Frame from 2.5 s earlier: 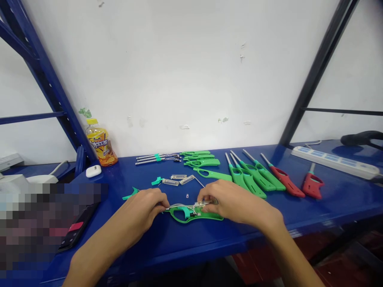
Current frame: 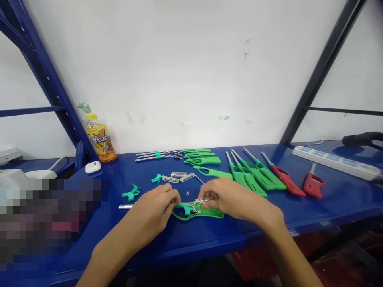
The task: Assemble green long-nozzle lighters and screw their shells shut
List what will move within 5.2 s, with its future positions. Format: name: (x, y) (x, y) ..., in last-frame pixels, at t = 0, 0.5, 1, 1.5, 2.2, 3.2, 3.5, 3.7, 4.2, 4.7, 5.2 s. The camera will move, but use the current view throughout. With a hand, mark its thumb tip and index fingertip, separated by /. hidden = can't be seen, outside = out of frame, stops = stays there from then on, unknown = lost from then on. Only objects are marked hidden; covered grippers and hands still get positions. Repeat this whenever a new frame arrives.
clear lighter gas tank: (206, 200) (206, 201) (208, 202) (208, 200) (208, 205) (207, 208) (207, 208) (207, 209) (207, 207) (208, 209) (207, 212)
left hand: (172, 201)/(179, 208) (172, 201)/(178, 208) (175, 203)/(179, 212) (182, 212)/(182, 213) stops
right hand: (206, 206)/(203, 206) (206, 205)/(203, 203) (212, 208)/(205, 206) (216, 202)/(206, 202) (217, 205)/(206, 208) (210, 213)/(205, 209) (214, 210)/(212, 213) (213, 211)/(210, 209) (218, 204)/(204, 205) (218, 208)/(212, 213) (219, 210)/(211, 217)

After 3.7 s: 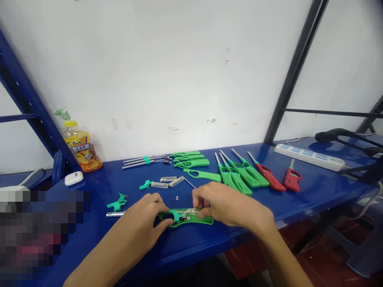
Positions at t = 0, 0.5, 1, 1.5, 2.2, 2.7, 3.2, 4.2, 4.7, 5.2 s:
green lighter shell cover: (202, 175) (202, 175) (202, 175) (202, 175) (202, 175) (202, 175) (202, 175) (203, 175) (183, 215) (184, 218)
left hand: (170, 217)/(170, 218) (170, 217)/(170, 218) (170, 219)/(170, 218) (170, 219)/(170, 219) (174, 247)/(187, 216) (169, 239)/(187, 216) (165, 232)/(183, 211) (148, 195)/(149, 201) (147, 212)/(148, 213) (145, 216)/(147, 217)
right hand: (202, 214)/(198, 212) (206, 207)/(192, 208) (206, 211)/(200, 216) (207, 213)/(199, 220) (207, 212)/(197, 221) (205, 216)/(197, 220) (202, 181)/(196, 181) (222, 180)/(201, 172) (205, 222)/(179, 214) (198, 222)/(179, 214)

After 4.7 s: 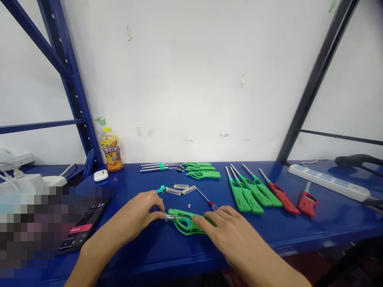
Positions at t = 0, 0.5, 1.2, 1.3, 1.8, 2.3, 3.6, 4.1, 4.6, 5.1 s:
green lighter body with metal nozzle: (186, 226) (185, 227) (187, 227) (185, 227) (185, 226) (196, 229) (202, 231) (196, 222) (188, 225) (187, 226)
green lighter shell cover: (194, 222) (194, 226) (197, 227) (194, 227) (195, 228) (207, 228) (215, 231) (207, 222) (202, 225) (200, 227)
left hand: (164, 214)/(164, 215) (162, 217)/(163, 219) (165, 222)/(171, 216) (166, 222)/(175, 218) (163, 222)/(169, 221) (179, 224)/(184, 230) (186, 230)/(177, 245) (196, 227)/(204, 220) (172, 234)/(185, 232) (171, 239)/(189, 226)
right hand: (216, 232)/(192, 220) (209, 231)/(192, 221) (207, 242)/(191, 220) (203, 236)/(193, 219) (206, 236)/(196, 221) (216, 232)/(203, 219) (221, 227)/(212, 220) (222, 225)/(212, 216) (222, 224)/(214, 226) (217, 227)/(211, 227)

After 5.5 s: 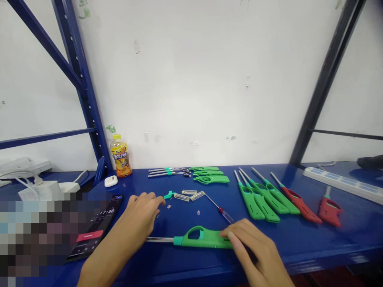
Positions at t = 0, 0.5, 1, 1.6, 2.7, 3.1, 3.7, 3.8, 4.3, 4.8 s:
small red-handled screwdriver: (218, 208) (218, 208) (221, 207) (239, 195) (227, 195) (236, 193) (238, 195) (237, 195) (243, 193) (239, 195)
tiny dark screw: hidden hidden hidden (190, 195) (194, 196) (204, 203) stops
left hand: (155, 209)/(164, 209) (153, 208)/(156, 216) (154, 206)/(161, 213) (190, 193)/(188, 197) (196, 196)/(194, 201) (206, 202)/(204, 212) (206, 204)/(202, 210) (206, 203)/(202, 209) (205, 201)/(201, 207) (208, 204)/(204, 209)
right hand: (231, 233)/(221, 235) (226, 185)/(228, 198) (223, 211)/(231, 215) (239, 186)/(241, 192) (235, 195)/(234, 197) (246, 187)/(246, 191) (245, 187)/(246, 193) (245, 187)/(246, 193) (250, 184)/(250, 190) (246, 186)/(248, 193)

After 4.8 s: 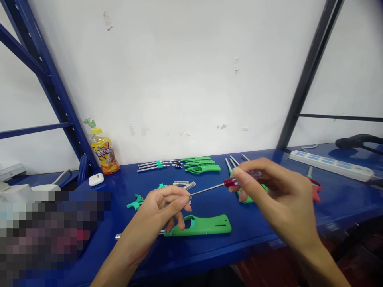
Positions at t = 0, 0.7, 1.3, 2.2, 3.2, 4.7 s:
green lighter body with metal nozzle: (187, 227) (187, 227) (185, 226) (182, 226) (174, 223) (175, 222)
green lighter shell cover: (203, 225) (203, 225) (188, 223) (211, 222) (200, 218) (203, 215)
small red-handled screwdriver: (223, 183) (224, 189) (235, 193) (230, 194) (222, 196) (218, 197)
tiny dark screw: (190, 195) (199, 211) (233, 221) (225, 215) hidden hidden
left hand: (194, 195)/(192, 200) (207, 213)/(201, 219) (233, 220)/(232, 227) (222, 216)/(225, 221) (208, 221)/(212, 212) (206, 219)/(210, 210)
right hand: (232, 173)/(234, 180) (226, 173)/(228, 177) (223, 183)/(220, 180) (218, 183)/(222, 187) (222, 181)/(208, 180) (214, 186)/(203, 182)

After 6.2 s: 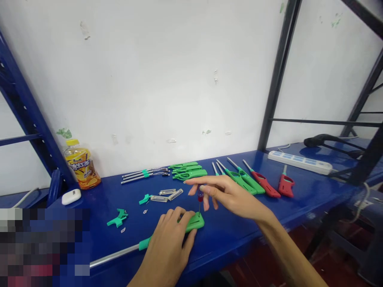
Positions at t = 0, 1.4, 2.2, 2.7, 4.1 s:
small red-handled screwdriver: (200, 202) (201, 196) (196, 200) (198, 199) (200, 193)
right hand: (199, 187)/(183, 183) (199, 184)/(188, 175) (195, 190)/(185, 177) (198, 189)/(184, 177) (205, 194)/(197, 184)

